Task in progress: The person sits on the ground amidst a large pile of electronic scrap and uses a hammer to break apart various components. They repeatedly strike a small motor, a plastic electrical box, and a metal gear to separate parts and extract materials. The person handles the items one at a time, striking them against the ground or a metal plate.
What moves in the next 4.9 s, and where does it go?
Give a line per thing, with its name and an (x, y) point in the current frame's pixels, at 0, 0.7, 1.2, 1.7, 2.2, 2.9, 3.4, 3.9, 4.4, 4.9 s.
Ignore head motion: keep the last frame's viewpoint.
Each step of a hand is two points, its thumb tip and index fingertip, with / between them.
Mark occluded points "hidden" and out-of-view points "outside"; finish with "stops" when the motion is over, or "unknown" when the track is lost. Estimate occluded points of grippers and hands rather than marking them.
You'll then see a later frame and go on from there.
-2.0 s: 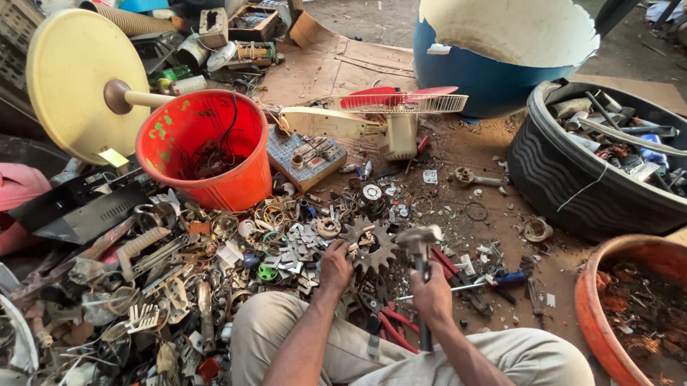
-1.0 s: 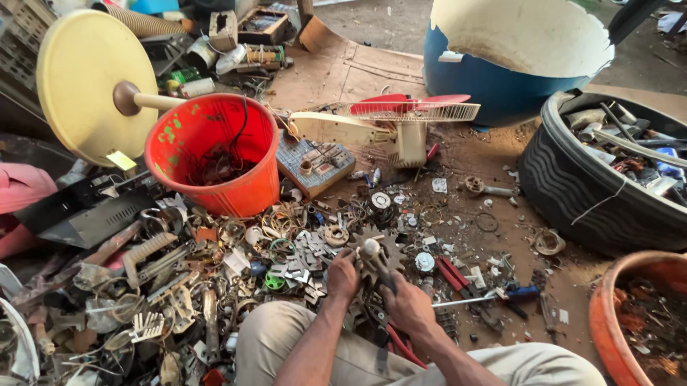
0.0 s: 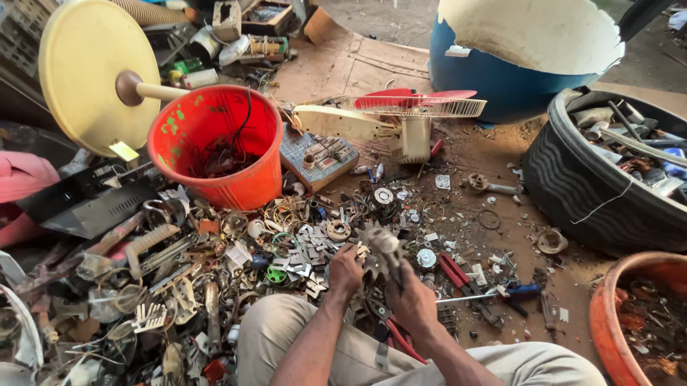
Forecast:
steel hammer with dark handle: (395, 270) (399, 268) (397, 273) (393, 278) (388, 279) (408, 274) (411, 279) (412, 285) stops
small metal motor component: (362, 251) (362, 248) (360, 248) (357, 250) (359, 250) (334, 238) (305, 227) hidden hidden hidden
left hand: (357, 260)/(359, 252) (370, 260)/(358, 247) (360, 262)/(360, 253) (348, 252)/(352, 246) (351, 252)/(353, 247) (335, 246)/(338, 240) (305, 228)/(306, 223) (326, 252)/(319, 253) (268, 233)/(268, 234) (328, 278)/(327, 278)
right hand: (390, 281)/(400, 262) (393, 279)/(404, 268) (393, 285)/(402, 275) (389, 289)/(397, 278) (386, 295)/(396, 285) (401, 279)/(401, 280) (403, 281)/(408, 291) stops

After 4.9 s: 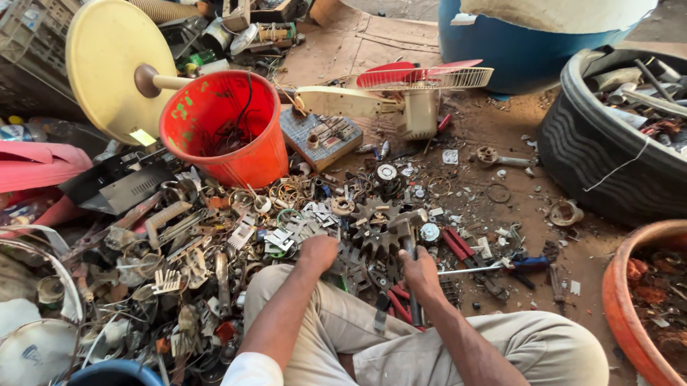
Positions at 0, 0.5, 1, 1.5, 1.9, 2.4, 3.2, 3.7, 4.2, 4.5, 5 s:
steel hammer with dark handle: (410, 252) (414, 257) (413, 272) (414, 278) (415, 282) (416, 290) (413, 293) (410, 284) (417, 266) stops
small metal motor component: hidden (370, 232) (389, 247) (388, 256) (386, 257) (381, 264) (376, 270) (385, 271) (343, 233) (359, 220) (359, 218)
left hand: (332, 248)/(332, 248) (375, 234)/(381, 230) (384, 246)/(389, 243) (380, 253)/(382, 250) (382, 256)/(385, 253) (376, 260)/(382, 271) (369, 259)/(378, 270) (382, 269)/(376, 275) (351, 237)/(348, 239) (355, 225)/(356, 214) (359, 225)/(355, 215)
right hand: (402, 251)/(407, 254) (406, 251)/(409, 259) (401, 250)/(396, 245) (399, 256)/(402, 242) (391, 259)/(388, 262) (390, 273)/(392, 267) (382, 278)/(377, 276) (401, 259)/(396, 260) (568, 270)/(564, 256) (645, 276)/(648, 270) (404, 274)/(421, 275)

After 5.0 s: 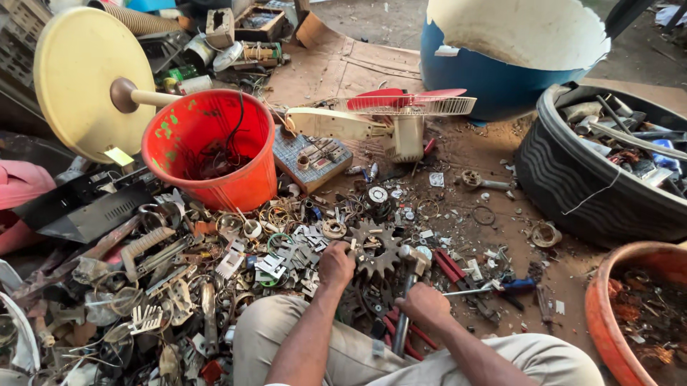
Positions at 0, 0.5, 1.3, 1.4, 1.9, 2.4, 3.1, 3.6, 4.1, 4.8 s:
steel hammer with dark handle: (409, 289) (421, 269) (384, 259) (388, 255) (390, 251) (387, 258) (389, 257) (375, 260) stops
small metal motor component: (353, 246) (369, 243) (354, 245) (356, 246) (356, 245) (348, 246) (356, 247) hidden hidden hidden
left hand: (354, 252)/(349, 242) (353, 252)/(354, 241) (355, 254)/(355, 239) (357, 255)/(354, 238) (351, 255)/(352, 237) (345, 255)/(347, 239) (309, 242)/(305, 229) (317, 224)/(323, 227) (320, 221)/(326, 224) (319, 225)/(325, 230)
right hand: (400, 302)/(416, 302) (410, 277)/(418, 280) (379, 263)/(387, 269) (382, 262)/(390, 268) (382, 256)/(390, 258) (377, 261)/(383, 269) (380, 259)/(385, 264) (369, 263)/(380, 274) (374, 262)/(388, 267) (374, 262)/(388, 266)

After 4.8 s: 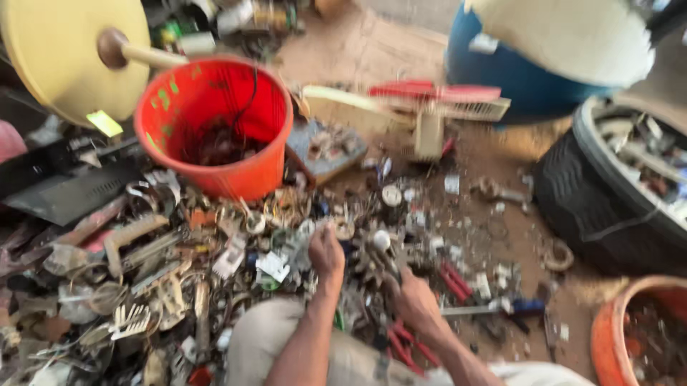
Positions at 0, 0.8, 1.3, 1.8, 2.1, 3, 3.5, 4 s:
steel hammer with dark handle: (394, 271) (418, 260) (400, 264) (396, 271) (392, 271) (394, 275) (404, 273) (419, 304)
small metal motor component: hidden hidden (356, 246) (366, 249) (363, 248) (363, 249) (359, 247) (370, 252)
left hand: (327, 224)/(332, 229) (327, 225)/(330, 225) (354, 246)/(350, 244) (365, 252)/(360, 249) (356, 248)/(357, 247) (357, 248)/(359, 250) (353, 248)/(354, 240) (366, 254)/(370, 248)
right hand: (387, 274)/(400, 278) (404, 272)/(411, 263) (390, 271)/(398, 275) (387, 273)/(396, 284) (384, 274)/(397, 281) (386, 275)/(399, 281) (397, 268)/(396, 287) (418, 292)/(412, 310)

